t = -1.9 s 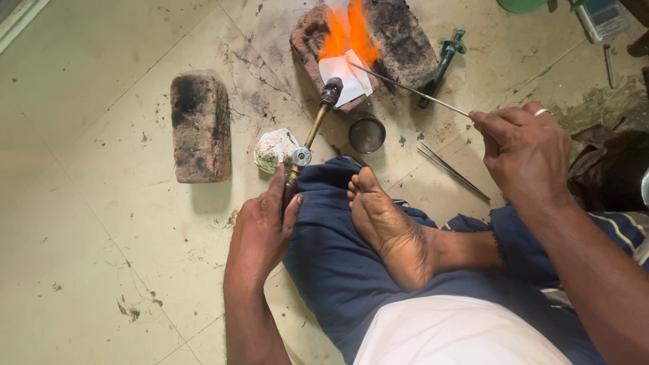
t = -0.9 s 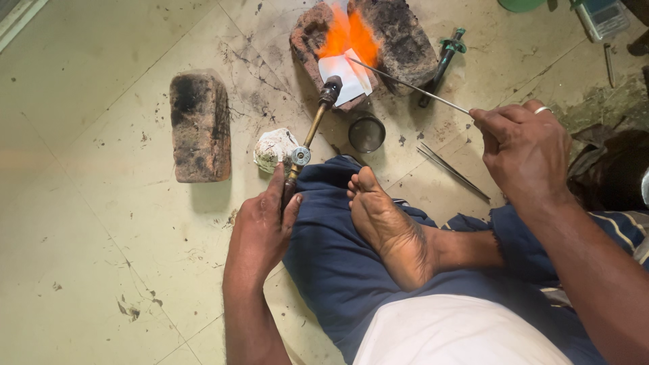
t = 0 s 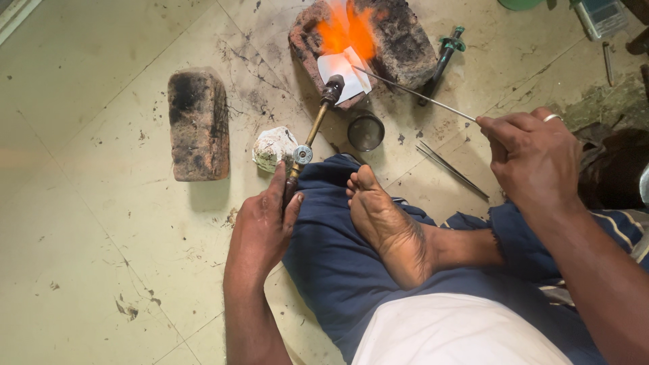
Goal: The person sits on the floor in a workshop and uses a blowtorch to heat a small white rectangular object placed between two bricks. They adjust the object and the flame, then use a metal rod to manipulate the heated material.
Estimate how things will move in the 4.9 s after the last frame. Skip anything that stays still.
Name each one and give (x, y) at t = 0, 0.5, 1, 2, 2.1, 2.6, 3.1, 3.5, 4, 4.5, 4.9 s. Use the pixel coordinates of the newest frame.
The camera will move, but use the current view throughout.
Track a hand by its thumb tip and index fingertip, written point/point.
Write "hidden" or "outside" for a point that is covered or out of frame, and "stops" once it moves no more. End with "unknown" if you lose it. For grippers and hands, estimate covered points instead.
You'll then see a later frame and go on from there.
brass blowtorch: (306, 145) (306, 146) (288, 149) (401, 185) (407, 173) (357, 170) (184, 180) (193, 183) (186, 173) stops
long thin metal rod: (451, 109) (474, 123) (465, 200) hidden hidden (468, 205) (468, 190) (473, 159) (478, 125) (461, 116) (470, 71)
left hand: (300, 196)/(283, 158) (300, 197)/(282, 159) (288, 200)/(267, 158) (371, 226)/(366, 180) (374, 222)/(368, 175) (338, 210)/(334, 178) (197, 206)/(189, 203) (208, 216)/(194, 209) (233, 251)/(186, 242) (347, 234)/(326, 209) (338, 211)/(318, 185)
right hand: (493, 135)/(482, 128) (515, 180)/(516, 152) (491, 244)/(488, 222) (399, 198)/(418, 178) (402, 187)/(442, 186) (360, 161)/(378, 190) (474, 229)/(492, 217) (495, 242)/(498, 239) (484, 158)/(492, 154) (470, 171)/(478, 158) (470, 119)/(478, 103)

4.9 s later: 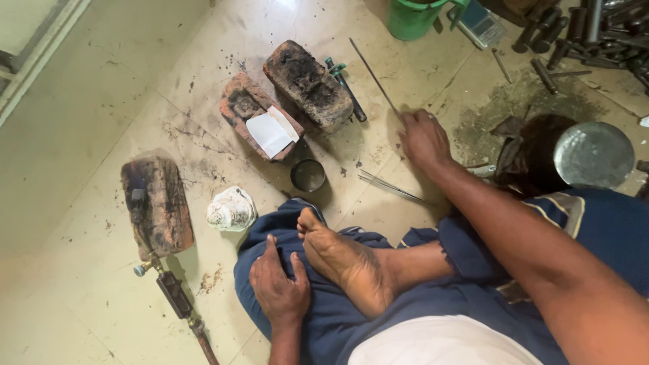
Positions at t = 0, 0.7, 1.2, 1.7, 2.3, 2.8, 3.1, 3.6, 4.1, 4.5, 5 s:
long thin metal rod: (385, 95) (402, 87) stops
black and green gas lighter: (346, 89) (449, 104) (480, 61) stops
steel tweezers: (391, 187) (391, 187) (385, 190) (385, 116) stops
blue-handled pliers: hidden hidden hidden outside outside outside outside (631, 308) outside outside (264, 184)
left hand: (296, 256)/(270, 237) (292, 250)/(274, 231) (280, 259)/(268, 240) (476, 280)/(482, 255) (523, 250)/(525, 232) (557, 278)/(555, 260) (538, 282)/(535, 264) (484, 268)/(479, 252) (483, 286)/(458, 275) (527, 297)/(517, 235) (273, 175)/(278, 172)
right hand: (400, 136)/(403, 120) (453, 75)/(467, 73) (403, 201)/(404, 203) (590, 273)/(599, 268) (625, 220)/(624, 214) outside outside (568, 312)/(603, 293) outside (575, 263)/(610, 227) (492, 248)/(500, 222)

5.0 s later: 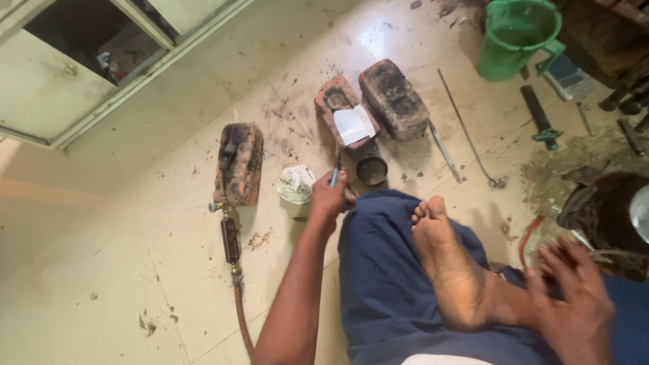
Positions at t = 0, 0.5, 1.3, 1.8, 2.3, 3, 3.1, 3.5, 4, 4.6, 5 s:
white rectangular metal sheet: (353, 125) (353, 125) (353, 125) (355, 124) (374, 122) outside outside outside outside outside outside
blue-handled pliers: (336, 174) (332, 154) (330, 136) (327, 136) (331, 137) (600, 199) (601, 221) (606, 216) (586, 214) (578, 214) (587, 212)
left hand: (343, 171)/(347, 173) (337, 160)/(336, 166) (331, 150)/(325, 159) (329, 154)/(322, 162) (334, 145)/(321, 153) (588, 208)/(579, 202) (596, 226)/(572, 221) (601, 225)/(577, 217) (578, 220)/(552, 216) (568, 220)/(543, 220) (577, 218)/(559, 215)
right hand: (532, 269)/(543, 247) (557, 258)/(566, 250) (544, 258)/(551, 244) (541, 258)/(549, 245) (540, 277)/(549, 264) outside outside outside outside outside outside

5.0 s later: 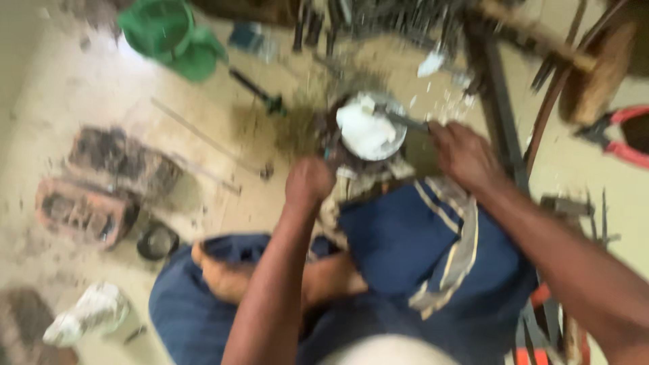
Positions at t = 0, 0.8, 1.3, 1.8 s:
white rectangular metal sheet: (365, 126) (367, 138) (369, 130) (364, 98)
blue-handled pliers: (329, 151) (329, 160) (330, 154) (323, 117)
small dark hammer: (413, 124) (435, 139) (427, 143) (453, 111)
left hand: (332, 156)/(325, 159) (330, 164)/(322, 169) (324, 166)/(319, 166) (325, 132)/(308, 118)
right hand: (442, 142)/(432, 119) (459, 150)/(452, 126) (454, 158)/(444, 141) (466, 134)/(469, 122)

